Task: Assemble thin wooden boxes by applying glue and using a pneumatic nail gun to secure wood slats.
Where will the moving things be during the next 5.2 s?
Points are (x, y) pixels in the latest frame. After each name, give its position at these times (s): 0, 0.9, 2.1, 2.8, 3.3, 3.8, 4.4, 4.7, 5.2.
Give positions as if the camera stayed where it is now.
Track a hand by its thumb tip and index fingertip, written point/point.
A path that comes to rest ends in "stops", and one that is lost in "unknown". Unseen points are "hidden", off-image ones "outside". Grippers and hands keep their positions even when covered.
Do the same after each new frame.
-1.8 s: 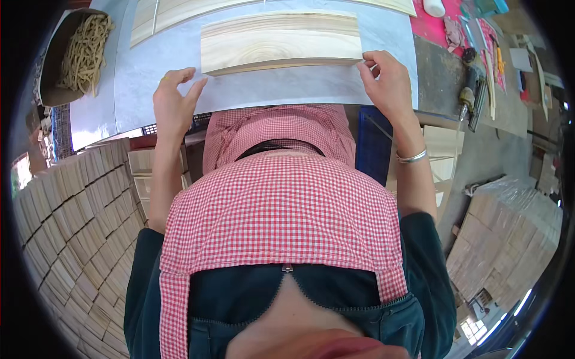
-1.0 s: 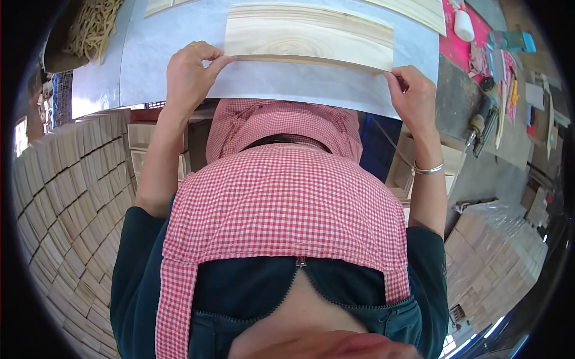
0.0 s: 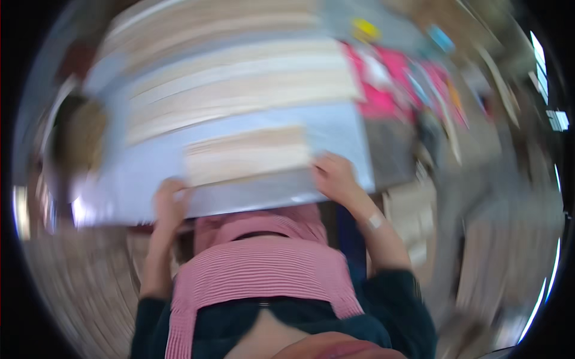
yellow pneumatic nail gun: (429, 135) (429, 135) (429, 135) (429, 135) (429, 135) (429, 135) (427, 119) (395, 142) (349, 169)
left hand: (188, 192)/(186, 191) (278, 174)/(271, 153) (292, 167)/(282, 143) (293, 162)/(282, 141) (290, 167)/(280, 145) (294, 164)/(283, 142) (297, 164)/(286, 142) (298, 165)/(288, 141) (300, 165)/(291, 139)
right hand: (315, 170)/(317, 171) (308, 165)/(312, 167) (365, 144)/(366, 140) (315, 166)/(317, 165) (315, 166)/(317, 167) (336, 155)/(337, 149) (421, 133)/(430, 138) (390, 158)/(397, 164) (346, 190)/(356, 194)

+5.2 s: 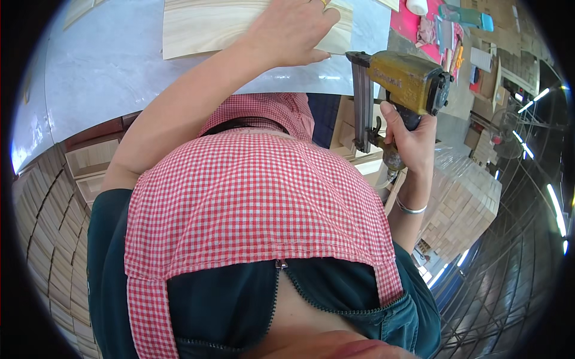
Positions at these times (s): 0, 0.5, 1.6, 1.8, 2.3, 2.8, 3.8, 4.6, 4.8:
light wooden box: (253, 24) (255, 25) (303, 34) (302, 30) (293, 37) (296, 33) (280, 26) (275, 24) (239, 40)
yellow pneumatic nail gun: (402, 90) (400, 89) (370, 98) (372, 93) (377, 99) (378, 91) (316, 84) (312, 94) (316, 102)
left hand: (328, 53)/(328, 21) (328, 55)/(326, 21) (233, 67)/(231, 29) (229, 54)/(235, 17) (234, 65)/(233, 32) (240, 65)/(238, 30) (234, 73)/(238, 30) (232, 62)/(231, 6) (211, 110)/(182, 65)
right hand: (384, 106)/(389, 113) (378, 109)/(383, 117) (352, 118)/(357, 110) (358, 113)/(366, 92) (357, 117)/(364, 114) (354, 107)/(361, 106) (294, 120)/(309, 101) (285, 130)/(302, 108) (295, 132)/(309, 109)

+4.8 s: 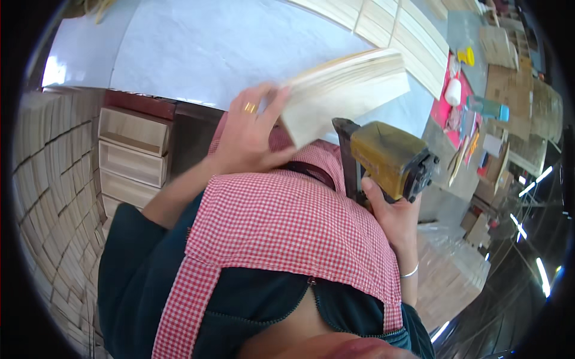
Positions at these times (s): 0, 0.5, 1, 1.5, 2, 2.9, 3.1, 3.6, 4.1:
light wooden box: (343, 94) (315, 92) (337, 70) (345, 82) (326, 72) (325, 70) (323, 70) (329, 79) (330, 84)
yellow pneumatic nail gun: (388, 162) (383, 122) (399, 80) (403, 189) (383, 155) (385, 153) (386, 151) (410, 148) (412, 135)
left hand: (294, 140)/(292, 92) (270, 168)/(266, 132) (322, 114)/(307, 81) (323, 1)/outside outside outside outside outside outside
right hand: (367, 180)/(378, 166) (370, 146)/(378, 137) (389, 105)/(397, 105) (387, 206)/(395, 195) (363, 175)/(371, 166) (363, 173)/(373, 162) (365, 171)/(374, 158) (390, 167)/(398, 157) (396, 159)/(404, 146)

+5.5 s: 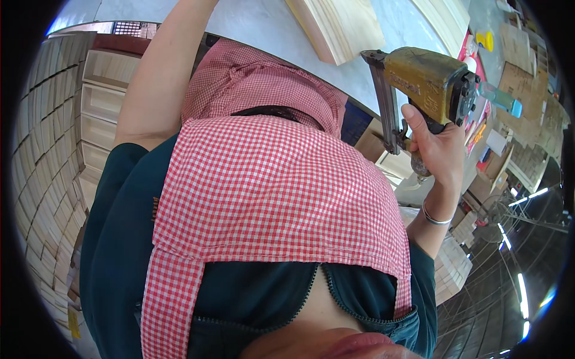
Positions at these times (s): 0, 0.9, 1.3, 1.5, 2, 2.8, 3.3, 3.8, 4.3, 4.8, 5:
light wooden box: (334, 25) (351, 16) (324, 2) (324, 2) (322, 6) (325, 8) (318, 6) (321, 4) (326, 6) stops
yellow pneumatic nail gun: (424, 88) (439, 116) (455, 103) (453, 92) (449, 81) (423, 68) (424, 67) (424, 69) stops
left hand: outside (284, 1)/outside (360, 41)/(354, 6) (361, 46)/(351, 10) (360, 53)/outside (269, 36)/outside (260, 36)/outside (257, 37)/outside (261, 37)/outside (262, 37)/outside (256, 38)/outside
right hand: (402, 111)/(415, 99) (418, 127)/(423, 124) (432, 110)/(433, 115) (432, 100)/(432, 106) (427, 95)/(434, 98) (401, 86)/(409, 91) (402, 85)/(410, 92) (402, 88)/(410, 94) (404, 86)/(408, 98) (402, 86)/(405, 93) (403, 86)/(406, 92)

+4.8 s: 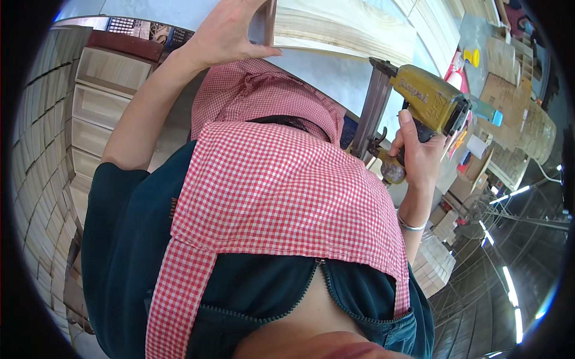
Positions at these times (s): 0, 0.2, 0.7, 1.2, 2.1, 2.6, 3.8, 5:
light wooden box: (343, 29) (341, 30) (325, 21) (327, 19) (306, 9) (328, 18) (337, 16) (354, 23)
yellow pneumatic nail gun: (425, 102) (426, 103) (416, 97) (389, 82) (386, 37) (428, 59) (429, 143) (429, 143)
left hand: (276, 54)/outside (268, 52)/outside (282, 53)/outside (286, 54)/outside (288, 48)/outside (290, 34)/outside outside outside
right hand: (403, 111)/(404, 116) (404, 111)/(405, 114) (382, 111)/(391, 112) (347, 113)/(366, 96) (342, 71)/(365, 50) (401, 80)/(418, 76) (408, 55)/(404, 48) (260, 5)/(285, 3)

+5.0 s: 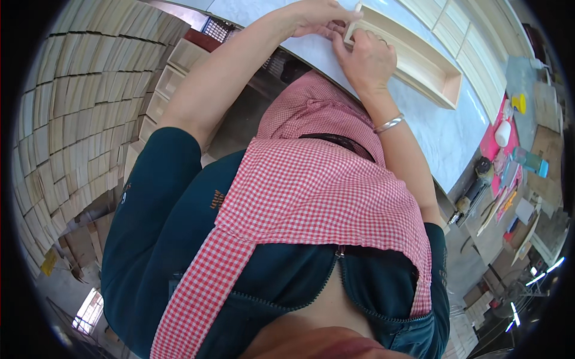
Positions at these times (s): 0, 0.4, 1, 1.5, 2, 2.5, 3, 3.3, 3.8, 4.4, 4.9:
light wooden box: (406, 56) (408, 58) (366, 32) (358, 39) (207, 67) (158, 152) (157, 149) (160, 142) (168, 120) hidden hidden
long grooved wooden slat: (436, 36) (436, 36) (436, 36) (436, 36) (436, 36) (436, 36) (436, 36) (436, 36) (409, 17) (398, 25) (418, 21)
left hand: (362, 15)/(359, 26) (347, 20)/(341, 24) outside (332, 38)/(320, 30) (208, 99)/(206, 84) (167, 156)/(161, 155) (189, 160)/(187, 161) (190, 157)/(188, 157) (187, 98)/(175, 78) outside outside
right hand: (336, 38)/(355, 39) (338, 31)/(350, 37) (407, 68)/(399, 62) (376, 78)/(377, 64) (331, 92)/(326, 73) (328, 93)/(325, 78) (329, 95)/(327, 82) (334, 95)/(331, 82) (474, 87)/(478, 75) (464, 119)/(467, 113) (444, 98)/(443, 86)

